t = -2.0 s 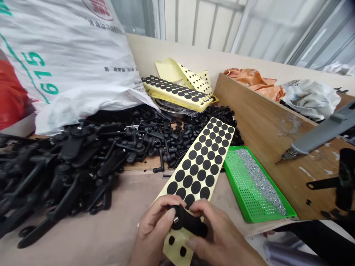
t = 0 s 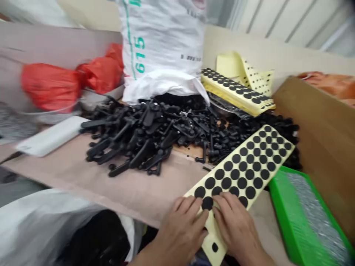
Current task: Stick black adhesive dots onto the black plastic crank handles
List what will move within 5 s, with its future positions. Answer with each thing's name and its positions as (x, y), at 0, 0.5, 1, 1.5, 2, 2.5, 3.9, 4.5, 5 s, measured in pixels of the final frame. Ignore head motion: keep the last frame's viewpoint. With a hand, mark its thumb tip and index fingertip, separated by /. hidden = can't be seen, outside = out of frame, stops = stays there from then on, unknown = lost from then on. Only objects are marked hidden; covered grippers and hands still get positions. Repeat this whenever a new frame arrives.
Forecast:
yellow sheet of black adhesive dots: (240, 177) (243, 180) (244, 180) (253, 178) stops
black plastic crank handle: hidden hidden hidden (163, 156) (184, 162) (209, 192) (216, 199) (208, 200) (200, 216)
black adhesive dot: (207, 203) (208, 200) (208, 203) (207, 213) (227, 196) (228, 197) (221, 200) (214, 200) (199, 214)
left hand: (208, 226)/(210, 214) (202, 217)/(211, 208) (204, 218)/(211, 207) (161, 169)/(167, 154) (182, 165)/(187, 151) (212, 201)/(218, 185) (221, 199)/(221, 190) (217, 199)/(215, 193) (198, 213)/(200, 205)
right hand: (219, 207)/(212, 199) (219, 204)/(213, 207) (217, 203)/(215, 211) (217, 211)/(218, 218) (237, 197)/(234, 203) (241, 197)/(240, 204) (231, 202)/(234, 207) (239, 193)/(229, 191) (209, 216)/(195, 202)

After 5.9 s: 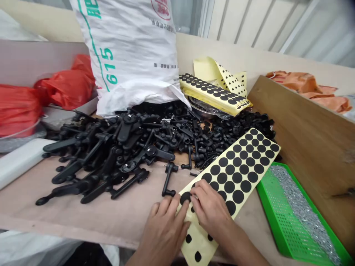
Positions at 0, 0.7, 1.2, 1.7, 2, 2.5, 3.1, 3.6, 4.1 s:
black plastic crank handle: (168, 180) (168, 180) (172, 178) (193, 203) (194, 208) stops
black adhesive dot: (185, 198) (185, 201) (200, 197) (205, 197) (202, 206) stops
left hand: (185, 216)/(189, 203) (175, 213)/(183, 202) (170, 179)/(176, 165) (190, 209)/(199, 199) (192, 215)/(202, 203) (193, 216)/(203, 201) (191, 216)/(202, 197) (197, 212)/(203, 198) (200, 210)/(202, 198)
right hand: (194, 196)/(189, 198) (192, 204)/(190, 210) (205, 194)/(208, 199) (214, 194)/(216, 199) (212, 202)/(216, 207) (210, 204)/(213, 207) stops

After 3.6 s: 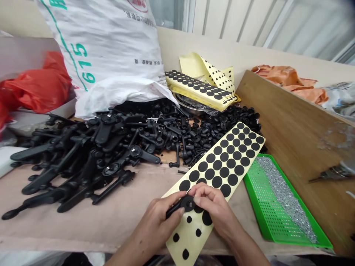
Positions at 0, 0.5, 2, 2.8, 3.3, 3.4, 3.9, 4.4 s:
yellow sheet of black adhesive dots: (217, 176) (217, 176) (217, 176) (214, 179) (209, 182) (212, 185) (210, 182) (209, 181)
black plastic crank handle: (179, 206) (180, 206) (175, 219) (145, 249) hidden hidden hidden hidden
black adhesive dot: (188, 203) (188, 203) (174, 206) hidden hidden hidden hidden hidden
left hand: (183, 209)/(190, 195) (186, 206)/(189, 195) (175, 203)/(176, 195) (146, 225)/(147, 239) (169, 261)/(174, 233) (180, 242)/(185, 216) (188, 226)/(185, 203) (172, 219)/(180, 206)
right hand: (194, 199)/(197, 203) (194, 201)/(197, 205) (171, 240)/(171, 192) outside/(160, 217) (188, 200)/(183, 195) (189, 200)/(183, 198) (192, 194)/(188, 197) (191, 204)/(189, 211)

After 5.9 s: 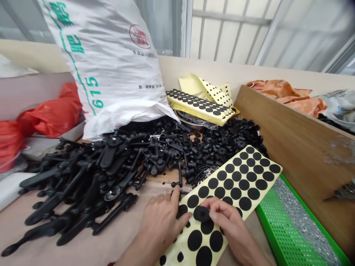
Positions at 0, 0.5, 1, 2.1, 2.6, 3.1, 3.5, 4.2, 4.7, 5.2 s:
black plastic crank handle: (179, 213) (186, 217) (191, 222) (190, 225) (190, 225) (190, 226) (191, 226) (191, 227) (191, 227) (183, 234)
black adhesive dot: (201, 214) (202, 217) (198, 220) (198, 222) (198, 222) (198, 222) (198, 222) (198, 224) (197, 223) (195, 225)
left hand: (183, 209)/(177, 189) (186, 228)/(191, 209) (193, 227)/(195, 211) (191, 228)/(196, 214) (191, 227)/(197, 213) (190, 228)/(197, 214) (195, 220)/(197, 213) (191, 219)/(197, 216) (194, 222)/(196, 214) (187, 232)/(191, 222)
right hand: (209, 214)/(214, 222) (210, 215)/(215, 221) (206, 218)/(211, 224) (205, 220)/(211, 226) (205, 220)/(210, 227) (205, 222)/(209, 228) (204, 222)/(208, 226) (205, 223)/(209, 228) (203, 222)/(207, 227) (203, 222)/(203, 230)

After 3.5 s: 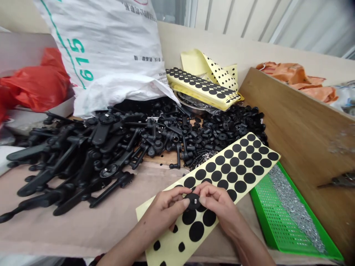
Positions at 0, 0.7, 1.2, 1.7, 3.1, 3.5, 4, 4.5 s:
yellow sheet of black adhesive dots: (214, 184) (214, 184) (214, 184) (214, 184) (212, 190) (211, 191) (212, 188) (213, 185)
black plastic crank handle: (186, 203) (186, 205) (186, 204) (178, 210) hidden hidden hidden hidden
black plastic crank handle: (112, 190) (112, 190) (112, 190) (112, 190) (112, 190) (112, 190) (112, 190) (124, 179)
left hand: (190, 199)/(192, 193) (186, 198)/(192, 195) (189, 200)/(192, 194) (182, 209)/(187, 200) unknown
right hand: (200, 200)/(203, 205) (201, 201)/(204, 206) (198, 200)/(202, 205) (198, 201)/(198, 207) (200, 212)/(194, 214) (199, 215)/(193, 220) (194, 218)/(193, 230) (197, 214)/(199, 223)

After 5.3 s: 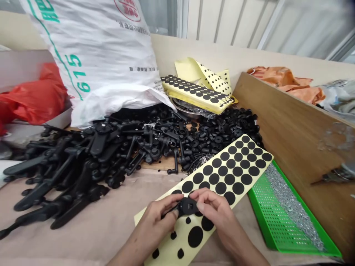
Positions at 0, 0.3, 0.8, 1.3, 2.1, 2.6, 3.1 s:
black plastic crank handle: (179, 208) (178, 209) (178, 209) (178, 210) (177, 214) (172, 226) hidden
black adhesive dot: (189, 206) (188, 207) (187, 207) (187, 207) (181, 212) (176, 223) hidden
left hand: (180, 212)/(187, 199) (177, 213)/(189, 200) (179, 210)/(189, 199) (182, 209)/(188, 202) (184, 210)/(187, 204) (177, 224)/(182, 214) unknown
right hand: (197, 205)/(200, 210) (195, 206)/(199, 211) (195, 205)/(198, 211) (193, 206)/(197, 211) (192, 212)/(188, 219) (184, 216)/(171, 213) (205, 245)/(198, 236)

